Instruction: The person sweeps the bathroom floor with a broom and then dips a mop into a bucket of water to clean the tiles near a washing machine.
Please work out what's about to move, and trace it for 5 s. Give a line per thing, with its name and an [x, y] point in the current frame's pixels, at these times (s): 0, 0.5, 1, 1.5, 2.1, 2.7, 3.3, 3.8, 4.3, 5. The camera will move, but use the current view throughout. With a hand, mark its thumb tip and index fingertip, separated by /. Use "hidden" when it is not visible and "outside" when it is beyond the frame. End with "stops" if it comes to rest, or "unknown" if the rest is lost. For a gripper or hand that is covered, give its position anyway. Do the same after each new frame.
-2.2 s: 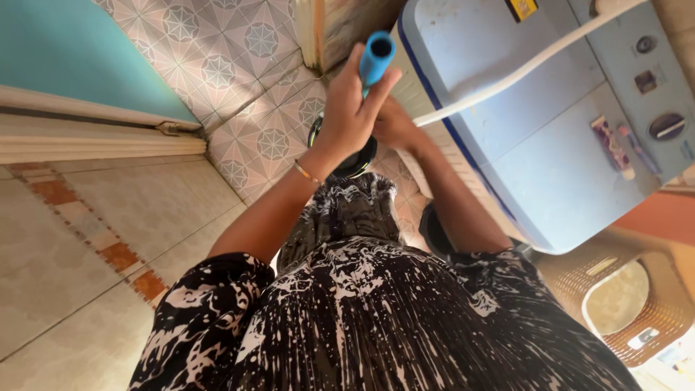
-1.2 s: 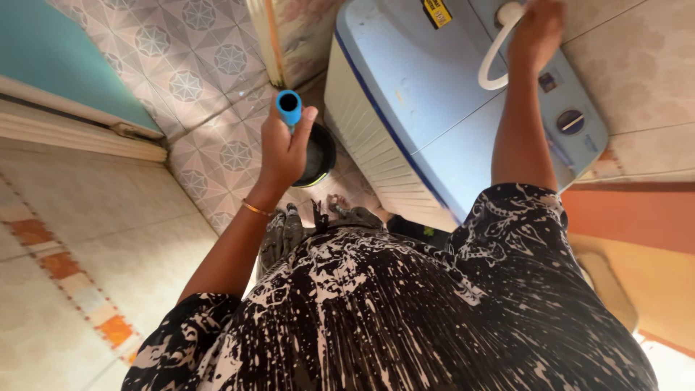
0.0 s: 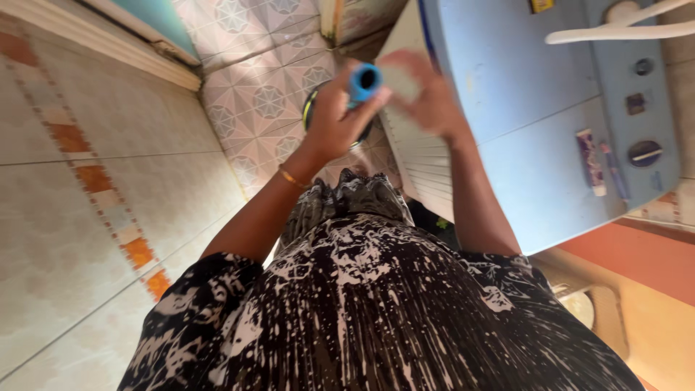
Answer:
mop with blue handle: [359, 89] [301, 118] [284, 86] outside outside outside outside outside outside outside
left hand: [383, 96]/[374, 101] [384, 158]/[362, 148] [288, 72]/[275, 75] outside outside outside outside outside outside outside
right hand: [396, 96]/[395, 66] [360, 119]/[352, 111] [285, 87]/[280, 79] outside outside outside outside outside outside outside

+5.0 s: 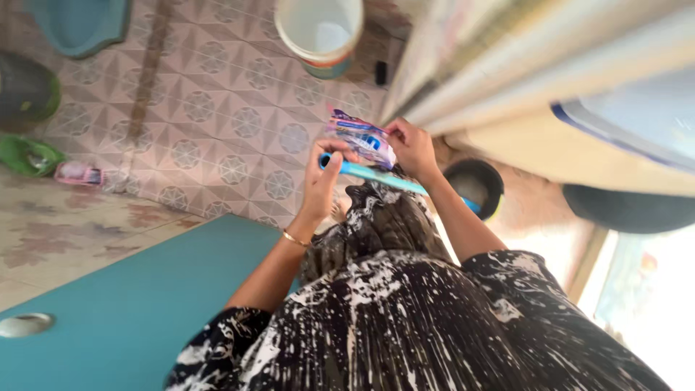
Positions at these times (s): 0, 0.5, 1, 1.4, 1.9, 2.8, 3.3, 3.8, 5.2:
mop with blue handle: [393, 181] [550, 257] [656, 284] [681, 274] [657, 286] [632, 239] [627, 234] stops
pink Klin detergent pouch: [361, 139] [536, 206] [604, 217] [652, 239] [577, 225] [525, 212] [513, 214] [511, 209] [520, 215]
left hand: [343, 156]/[346, 151] [545, 245]/[549, 224] [675, 290]/[690, 269] outside [679, 284]/[692, 272] [616, 264]/[630, 267] [623, 275]/[622, 274] stops
right hand: [391, 137]/[391, 132] [568, 204]/[566, 201] [560, 222]/[555, 202] [621, 255]/[617, 232] [600, 255]/[595, 243] [527, 233]/[534, 231] [517, 234]/[525, 233] [514, 229]/[524, 229] [521, 234]/[523, 232]

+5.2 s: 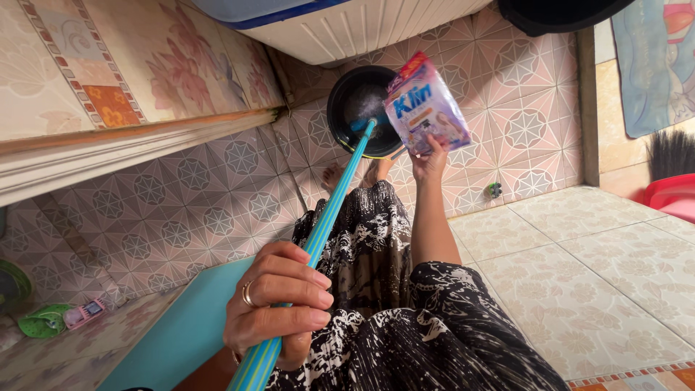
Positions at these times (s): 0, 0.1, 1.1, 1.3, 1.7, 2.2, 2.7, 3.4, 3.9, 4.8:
mop with blue handle: [332, 206] [333, 208] [249, 281] [234, 253] [247, 241] [256, 236] [277, 240] [391, 257] [521, 224] [407, 205]
pink Klin detergent pouch: [426, 106] [433, 109] outside outside outside outside hidden hidden hidden hidden
left hand: [316, 316]/[316, 314] [315, 316]/[316, 314] [285, 245]/[286, 261] [273, 219]/[270, 235] [284, 205]/[276, 220] [290, 198]/[285, 215] [309, 218]/[308, 232] unknown
right hand: [429, 136]/[438, 128] [436, 139]/[433, 131] [356, 30]/[341, 10] outside outside outside [323, 62]/[295, 54] [428, 197]/[424, 181] [413, 197]/[411, 162] [357, 198]/[362, 180]

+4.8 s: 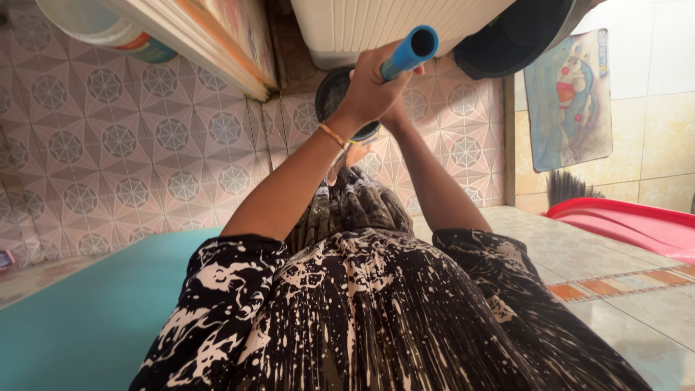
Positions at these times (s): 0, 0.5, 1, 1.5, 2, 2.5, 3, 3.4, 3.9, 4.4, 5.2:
mop with blue handle: [391, 67] [406, 37] [383, 73] [373, 92] [383, 104] [406, 94] [391, 56] [374, 45] [393, 80] [389, 75] [380, 74]
left hand: [411, 67]/[421, 63] [454, 31]/[475, 25] [431, 66]/[441, 67] [396, 90]/[401, 87] [412, 86]/[428, 76] [465, 74]/[482, 47] [418, 51]/[427, 47] [403, 44]/[410, 43] outside outside [397, 78]/[404, 84]
right hand: [354, 80]/[359, 73] [393, 39]/[372, 29] [370, 68]/[367, 71] [350, 108]/[358, 91] [352, 100]/[359, 94] [363, 104]/[370, 85] [358, 69]/[363, 54] [353, 72]/[358, 57] [372, 27]/outside [373, 12]/outside [349, 88]/[359, 85]

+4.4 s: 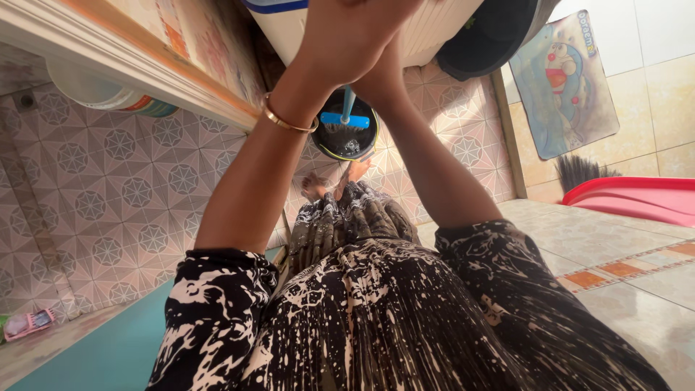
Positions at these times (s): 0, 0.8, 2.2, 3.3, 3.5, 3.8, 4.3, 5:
mop with blue handle: [349, 100] [353, 97] [365, 120] [366, 87] [383, 95] [406, 56] [409, 49] outside
left hand: [406, 7]/[411, 20] [367, 98]/[374, 103] [367, 137]/[360, 100] [380, 88]/[356, 79] [395, 88]/[370, 85] [424, 49]/[401, 58] [443, 17]/[416, 18] outside
right hand: [328, 45]/[352, 12] [329, 113]/[338, 109] [356, 133]/[363, 83] [370, 110]/[346, 94] [390, 108]/[362, 102] [415, 75]/[393, 84] [411, 69]/[401, 76] outside/[404, 1]

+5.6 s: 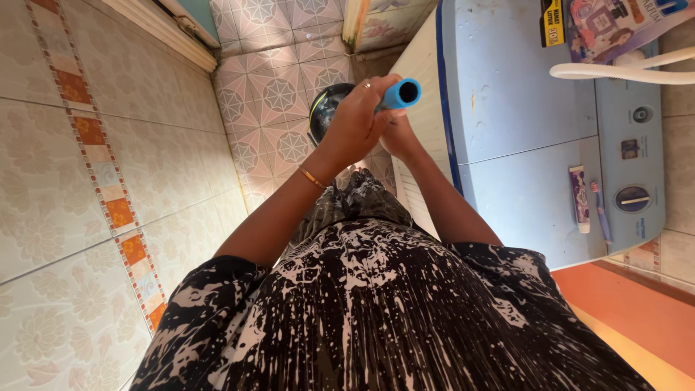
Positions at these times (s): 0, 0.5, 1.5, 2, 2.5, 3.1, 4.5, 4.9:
mop with blue handle: [389, 100] [429, 119] [378, 167] [384, 185] [390, 193] [393, 190] [395, 213] [392, 209]
left hand: [400, 111]/[397, 79] [447, 144]/[457, 109] [383, 175]/[383, 167] [380, 151]/[385, 158] [385, 179]/[388, 174] [356, 126]/[351, 114] [381, 122]/[391, 129] [376, 122]/[382, 128]
right hand: [370, 112]/[367, 109] [384, 119]/[386, 98] [367, 182]/[369, 178] [414, 262]/[417, 237] [385, 138]/[381, 149] [374, 120]/[365, 130] [365, 84]/[361, 73] [347, 95]/[359, 77]

